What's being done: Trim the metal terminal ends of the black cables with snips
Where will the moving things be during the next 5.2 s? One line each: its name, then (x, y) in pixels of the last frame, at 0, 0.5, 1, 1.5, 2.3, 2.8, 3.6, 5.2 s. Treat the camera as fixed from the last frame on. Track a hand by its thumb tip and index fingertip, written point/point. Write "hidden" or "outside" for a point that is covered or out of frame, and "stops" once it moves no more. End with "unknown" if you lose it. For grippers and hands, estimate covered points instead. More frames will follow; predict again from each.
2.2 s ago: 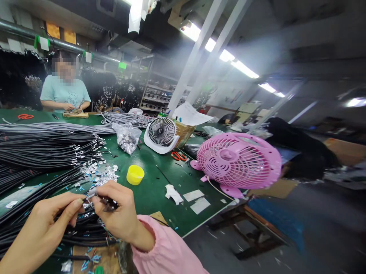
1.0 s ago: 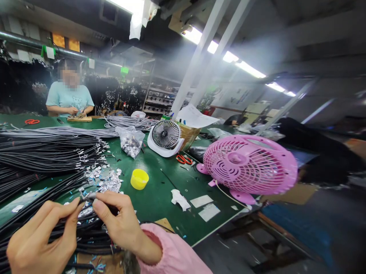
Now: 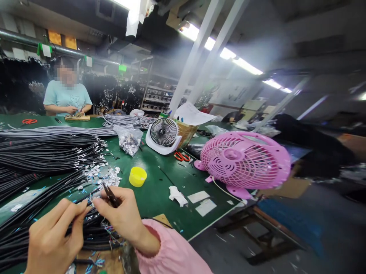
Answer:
black thread snips: (111, 196) (101, 228) (112, 188) (110, 199) (110, 198) (111, 194) (109, 207) (108, 210)
black cable: (86, 204) (82, 215) (81, 196) (85, 200) (84, 201) (75, 202) (78, 204) (67, 214)
left hand: (82, 208)/(87, 213) (93, 207)/(76, 240) (91, 196)/(84, 200) (91, 199)/(90, 202) (82, 201)/(85, 198) (81, 204)/(81, 197) (80, 204)/(81, 203) (66, 205)/(55, 239)
right hand: (94, 201)/(108, 211) (90, 212)/(84, 221) (101, 186)/(95, 187) (92, 196)/(89, 198) (97, 197)/(104, 207) (95, 198)/(92, 182) (89, 206)/(89, 212) (86, 208)/(87, 216)

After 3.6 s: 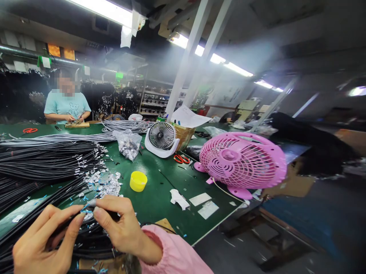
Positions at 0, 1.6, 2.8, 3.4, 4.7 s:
black thread snips: (111, 214) (110, 217) (112, 201) (143, 186) (120, 197)
black cable: (79, 212) (69, 223) (87, 215) (77, 217) (81, 220)
left hand: (82, 211)/(83, 210) (68, 213)/(58, 249) (94, 215)/(87, 239) (83, 217)/(79, 235) (85, 220)/(84, 235)
right hand: (91, 214)/(91, 220) (88, 215)/(89, 224) (91, 207)/(103, 221) (115, 184)/(120, 199) (97, 199)/(106, 213)

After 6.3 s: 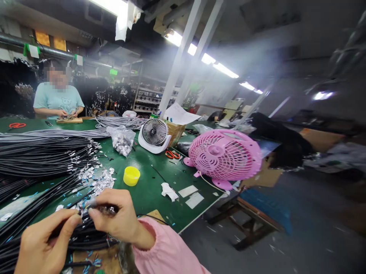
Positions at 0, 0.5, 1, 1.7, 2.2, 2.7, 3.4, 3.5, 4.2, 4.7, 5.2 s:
black thread snips: (106, 208) (106, 209) (104, 212) (105, 212) (108, 202) (108, 208) (104, 208) (105, 207) (109, 204) (108, 209) (104, 199)
black cable: (77, 215) (83, 215) (81, 214) (83, 215) (79, 216) (79, 215) (85, 215) (86, 214) (81, 217) (79, 216) (71, 214)
left hand: (78, 220)/(76, 219) (83, 219)/(84, 218) (84, 215)/(83, 219) (84, 216)/(85, 219) (80, 217)/(76, 232) (79, 214)/(77, 226) (86, 215)/(84, 225) (88, 217)/(87, 218) (82, 219)/(83, 225) (80, 221)/(78, 214) (68, 220)/(64, 208)
right hand: (86, 211)/(89, 218) (88, 213)/(97, 214) (83, 218)/(88, 217) (90, 218)/(98, 217) (88, 208)/(102, 214) (85, 212)/(97, 222) (90, 213)/(93, 213) (90, 212)/(92, 212) (86, 207)/(92, 217) (86, 211)/(91, 216) (90, 206)/(85, 191)

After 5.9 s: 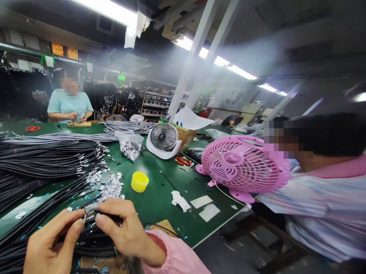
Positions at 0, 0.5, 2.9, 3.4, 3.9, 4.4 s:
black thread snips: (113, 218) (113, 218) (118, 202) (107, 185) (142, 175) (106, 210)
black cable: (82, 218) (84, 217) (96, 216) (80, 207) (64, 213) (69, 216)
left hand: (82, 222)/(86, 214) (82, 224)/(85, 216) (100, 208)/(97, 200) (87, 210)/(77, 222) (66, 212)/(67, 226) (72, 218)/(69, 219)
right hand: (91, 220)/(90, 224) (93, 220)/(90, 221) (92, 204)/(97, 216) (86, 198)/(94, 205) (113, 168)/(123, 188) (85, 210)/(82, 209)

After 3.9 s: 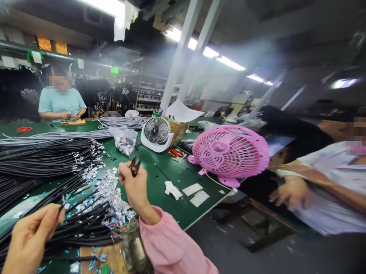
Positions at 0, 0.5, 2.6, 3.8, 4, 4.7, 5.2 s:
black thread snips: (134, 167) (101, 203) (97, 212) (109, 189) (132, 169) (108, 202) (104, 223)
black cable: (61, 209) (66, 211) (73, 217) (84, 215) (68, 224) (77, 216) (77, 213)
left hand: (61, 207)/(65, 221) (68, 212)/(66, 214) unknown
right hand: (106, 163)/(116, 181) (81, 204)/(78, 204) (75, 220)/(82, 216) (82, 203)/(93, 211) (102, 178)/(115, 192) (85, 208)/(101, 215) (85, 216)/(80, 215)

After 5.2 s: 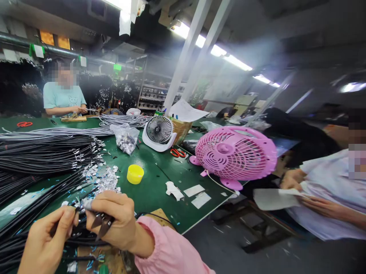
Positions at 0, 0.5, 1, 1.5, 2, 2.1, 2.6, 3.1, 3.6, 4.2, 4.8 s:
black thread snips: (102, 224) (105, 200) (103, 206) (104, 207) (105, 204) (105, 196) (101, 204) (117, 181) (116, 172) (105, 186) (103, 198)
black cable: (75, 212) (74, 212) (74, 213) (75, 214) (77, 215) (76, 214) (75, 215) (64, 238) hidden hidden hidden
black cable: hidden hidden hidden hidden hidden hidden hidden hidden (47, 197) (75, 178) (81, 201)
left hand: (75, 209)/(74, 228) (77, 215)/(72, 218) (76, 216)/(71, 223) (77, 219)/(71, 228) (79, 216)/(75, 202) (78, 217)/(78, 203) (74, 215)/(78, 208) (73, 215)/(79, 225) (49, 194)/(45, 203) (84, 174)/(81, 177) (81, 198)/(85, 201)
right hand: (83, 215)/(78, 214) (82, 206)/(92, 214) (78, 217)/(85, 217) (83, 213)/(90, 220) (82, 212)/(87, 216) (78, 213)/(84, 218) (76, 214)/(82, 217) (99, 182)/(97, 185) (104, 165)/(103, 186) (91, 182)/(92, 194) (81, 199)/(86, 202)

